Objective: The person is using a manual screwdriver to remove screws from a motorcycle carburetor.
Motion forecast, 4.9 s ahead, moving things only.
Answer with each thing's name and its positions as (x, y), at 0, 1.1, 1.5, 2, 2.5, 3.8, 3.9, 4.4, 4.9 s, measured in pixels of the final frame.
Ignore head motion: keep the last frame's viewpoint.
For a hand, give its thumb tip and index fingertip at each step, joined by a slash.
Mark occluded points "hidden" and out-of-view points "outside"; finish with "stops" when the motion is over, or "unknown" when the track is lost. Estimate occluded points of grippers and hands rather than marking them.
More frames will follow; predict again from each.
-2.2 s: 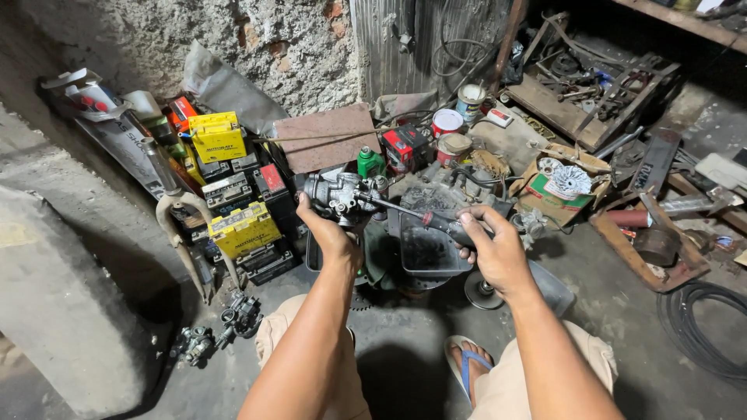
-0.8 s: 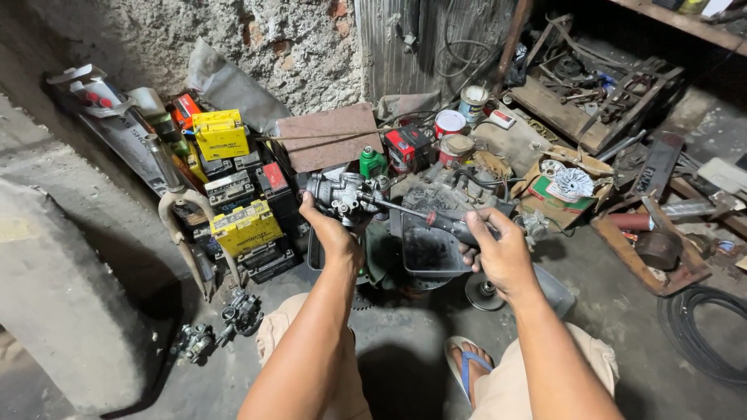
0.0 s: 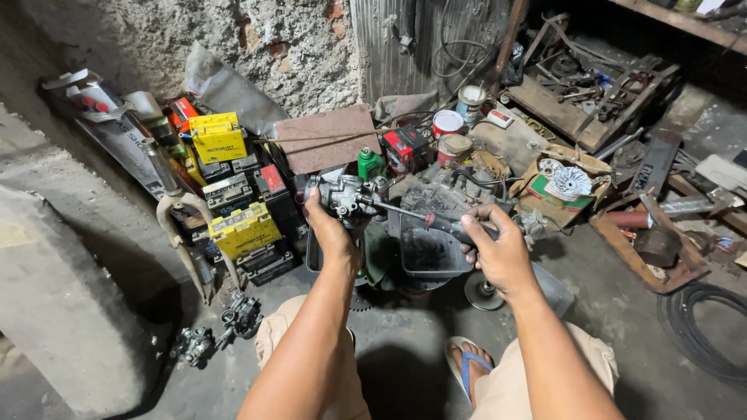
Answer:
right hand: (465, 219)/(466, 218) (465, 218)/(462, 218) (466, 215)/(462, 216) (469, 213)/(463, 212) (467, 216)/(464, 210) (463, 218)/(465, 214) (460, 220)/(466, 215) (476, 205)/(465, 215) (471, 210)/(462, 217)

